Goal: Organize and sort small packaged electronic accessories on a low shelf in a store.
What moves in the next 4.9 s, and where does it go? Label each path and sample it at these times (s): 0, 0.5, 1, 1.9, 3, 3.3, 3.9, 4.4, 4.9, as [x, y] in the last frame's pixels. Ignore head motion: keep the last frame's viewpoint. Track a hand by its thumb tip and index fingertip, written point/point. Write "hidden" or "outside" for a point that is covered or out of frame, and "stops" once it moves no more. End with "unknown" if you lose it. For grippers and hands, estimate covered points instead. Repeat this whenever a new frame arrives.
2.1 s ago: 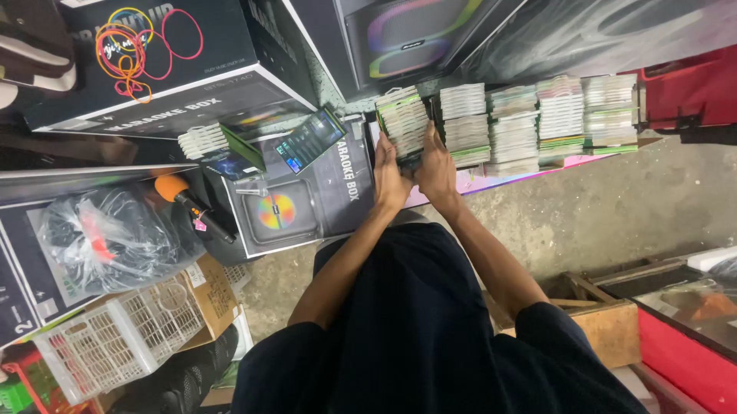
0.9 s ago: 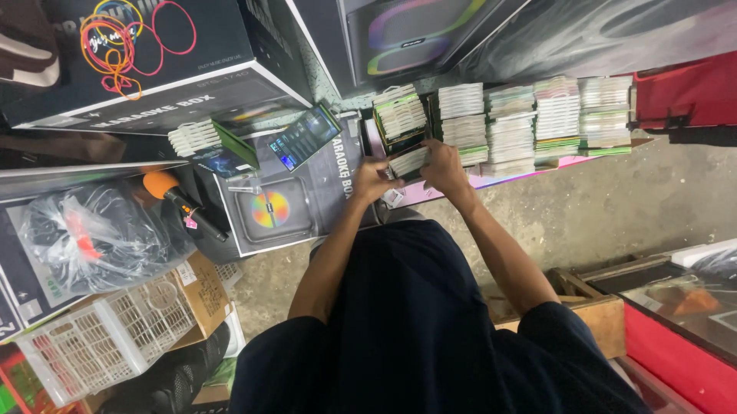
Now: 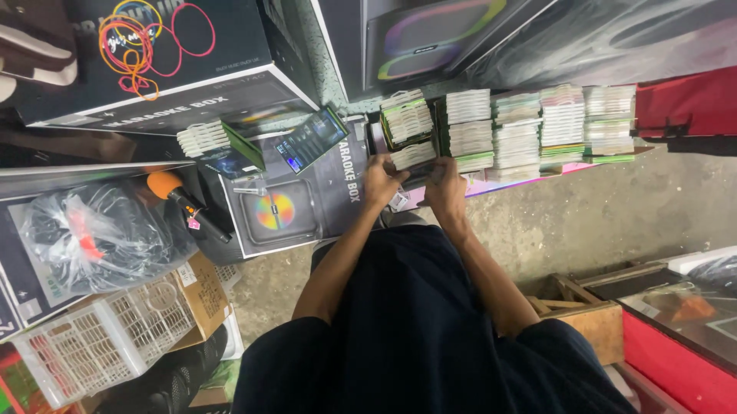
grey wiping cloth: hidden [409, 185] [360, 189] [179, 195] [128, 199] [140, 230] [204, 218] [180, 226] [205, 217]
black and green screen protector pack: [311, 140] [316, 140] [313, 180] [199, 223] [120, 243] [182, 231] [186, 226] [164, 205] [122, 225]
left hand: [407, 174]/[394, 159] [331, 165]/[297, 128] [315, 194]/[305, 161] [180, 214]/[241, 192] [77, 251]/[128, 192] [152, 226]/[208, 192] [160, 219]/[189, 173] [156, 211]/[171, 164] [107, 228]/[105, 183]
right hand: [433, 172]/[439, 159] [396, 188]/[404, 170] [357, 201]/[357, 172] [193, 216]/[179, 173] [180, 239]/[110, 212] [146, 256]/[132, 221] [229, 238]/[181, 218] [196, 265]/[176, 226] [228, 230]/[210, 215]

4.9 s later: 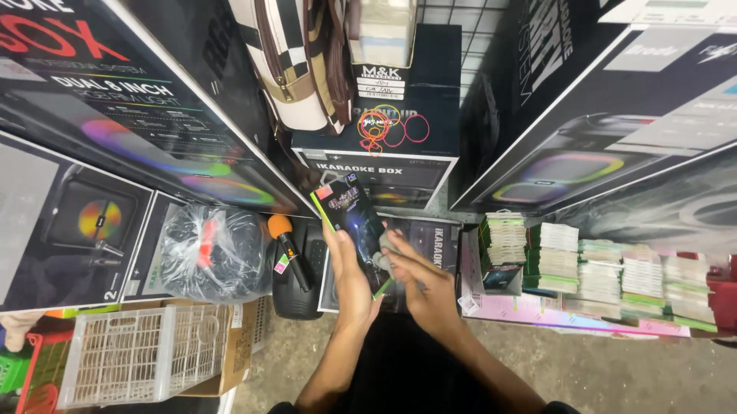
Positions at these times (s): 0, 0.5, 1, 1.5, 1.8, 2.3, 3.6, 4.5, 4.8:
grey wiping cloth: [385, 251] [440, 248] [423, 261] [464, 213] [468, 226] [462, 229] [440, 251] [441, 259] [442, 264]
black and green screen protector pack: [355, 233] [400, 234] [412, 243] [441, 264] [442, 259] [451, 245] [426, 253] [433, 250] [436, 237]
left hand: [337, 233]/[333, 204] [389, 226]/[381, 197] [389, 222]/[425, 229] [429, 237]/[442, 229] [428, 234]/[440, 212] [453, 251]/[444, 203] [415, 231]/[429, 204] [440, 228]/[437, 187] [422, 210]/[441, 206]
right hand: [398, 266]/[388, 251] [448, 247]/[439, 227] [427, 267]/[424, 245] [471, 226]/[466, 210] [464, 226]/[470, 207] [456, 241]/[465, 209] [436, 263]/[443, 230] [436, 262]/[444, 232] [444, 278]/[442, 245]

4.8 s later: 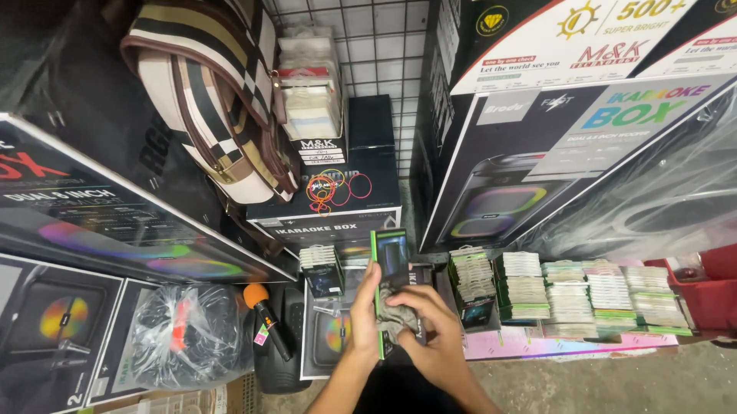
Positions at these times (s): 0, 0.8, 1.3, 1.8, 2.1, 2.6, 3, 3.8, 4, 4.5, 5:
grey wiping cloth: [397, 319] [462, 324] [498, 321] [481, 330] [473, 335] [467, 334] [466, 334] [434, 330] [399, 315] [331, 297] [325, 297]
black and green screen protector pack: [391, 292] [424, 283] [468, 303] [477, 313] [474, 311] hidden hidden hidden hidden hidden hidden
black and green screen protector pack: [325, 279] [325, 279] [325, 279] [325, 279] [325, 279] [325, 279] [325, 279] [325, 279] [325, 279] [325, 279] [313, 289]
bunch of white-topped screen protector packs: [476, 287] [476, 287] [476, 287] [476, 287] [477, 297] [470, 303] [471, 303] [469, 294] stops
left hand: [372, 269]/[392, 261] [446, 294]/[391, 252] [465, 308]/[460, 298] [472, 318]/[467, 305] [467, 320]/[455, 289] [463, 318]/[443, 292] [461, 319]/[449, 295] [397, 318]/[381, 298] [354, 308]/[338, 287] [312, 296]/[289, 271] [309, 294]/[292, 275]
right hand: [402, 332]/[393, 300] [448, 332]/[462, 304] [491, 322]/[502, 307] [478, 334]/[483, 319] [470, 336]/[476, 323] [467, 335]/[468, 325] [471, 341]/[467, 324] [432, 334]/[427, 317] [399, 321]/[394, 302] [333, 300]/[333, 266] [327, 298]/[331, 269]

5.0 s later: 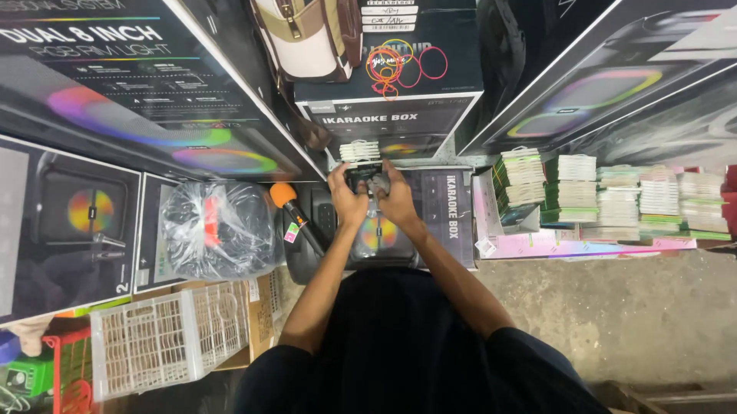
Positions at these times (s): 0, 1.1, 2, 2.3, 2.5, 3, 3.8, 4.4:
grey wiping cloth: [379, 187] [401, 179] [340, 185] [375, 182] [396, 170] [436, 143] [433, 176] [439, 178]
black and green screen protector pack: [364, 178] [375, 204] [364, 221] [378, 201] [392, 196] [426, 190] [424, 184] [410, 175]
left hand: [360, 184]/[343, 162] [374, 192]/[380, 196] [346, 193]/[363, 182] [352, 183]/[378, 171] [357, 181]/[390, 164] [393, 169]/[422, 159] [390, 162]/[423, 153] [388, 160]/[417, 150]
right hand: [380, 188]/[386, 157] [394, 169]/[403, 165] [325, 186]/[329, 168] [364, 185]/[368, 174] [391, 183]/[388, 169] [442, 149]/[435, 132] [433, 187]/[431, 173] [435, 191]/[437, 173]

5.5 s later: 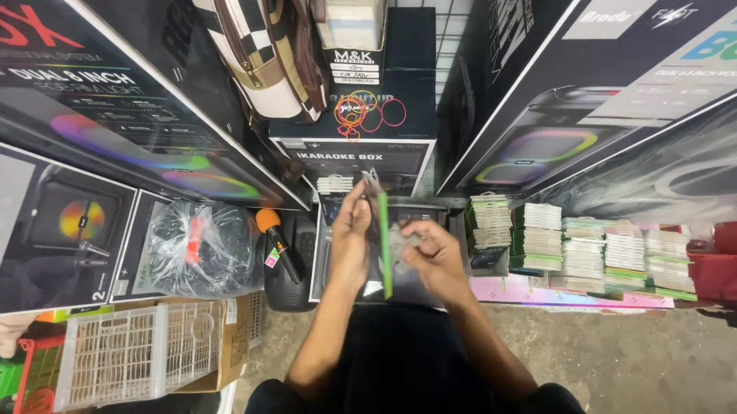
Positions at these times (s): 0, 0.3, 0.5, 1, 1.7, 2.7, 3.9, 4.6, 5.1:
grey wiping cloth: [403, 243] [390, 247] [393, 245] [406, 203] [428, 223] [466, 258] [491, 278] [475, 286] [474, 284]
black and green screen protector pack: [381, 237] [373, 239] [381, 240] [402, 247] [414, 239] [448, 235] [487, 256] hidden hidden
bunch of white-topped screen protector packs: [492, 237] [492, 237] [492, 237] [492, 237] [492, 237] [492, 237] [492, 237] [486, 260] [487, 254]
left hand: [365, 203]/[365, 184] [330, 207]/[367, 195] [351, 204]/[376, 196] [377, 215]/[399, 197] [398, 211]/[411, 185] [437, 208]/[439, 181] [490, 259]/[489, 247] [482, 270]/[472, 239] [483, 267]/[481, 242]
right hand: [402, 250]/[403, 234] [386, 255]/[389, 236] [386, 248]/[389, 230] [410, 209]/[408, 196] [419, 233]/[429, 210] [450, 259]/[456, 251] [486, 272]/[508, 254] [468, 285]/[471, 275] [470, 282]/[473, 264]

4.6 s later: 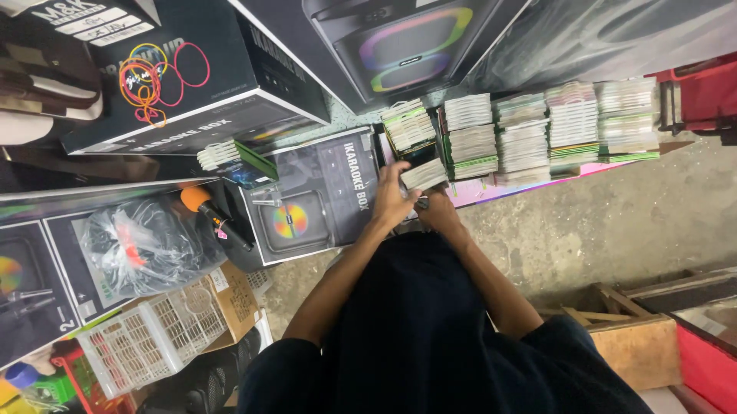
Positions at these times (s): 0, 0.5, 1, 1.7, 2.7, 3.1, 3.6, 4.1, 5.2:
grey wiping cloth: [421, 204] [418, 203] [416, 207] hidden [419, 201] [417, 203] [387, 214] [269, 183] [248, 198]
black and green screen protector pack: [240, 173] [240, 173] [240, 173] [240, 173] [240, 173] [240, 173] [240, 173] [219, 184] [233, 231]
bunch of white-topped screen protector packs: [424, 175] [421, 169] [416, 166] [413, 167] [415, 167] [418, 168] [411, 165] stops
left hand: [417, 189]/[398, 158] [415, 187]/[406, 160] [412, 186]/[399, 154] [407, 184]/[401, 157] [413, 185]/[390, 162] [409, 192]/[383, 162] [324, 208]/[306, 194] [215, 201]/[176, 174] [209, 217]/[210, 197]
right hand: [414, 205]/[416, 192] [413, 202]/[414, 181] [408, 206]/[415, 186] [410, 205]/[416, 178] [415, 200]/[416, 185] [408, 202]/[414, 188] [382, 196]/[389, 200] [268, 205]/[257, 173] [239, 201]/[247, 184]

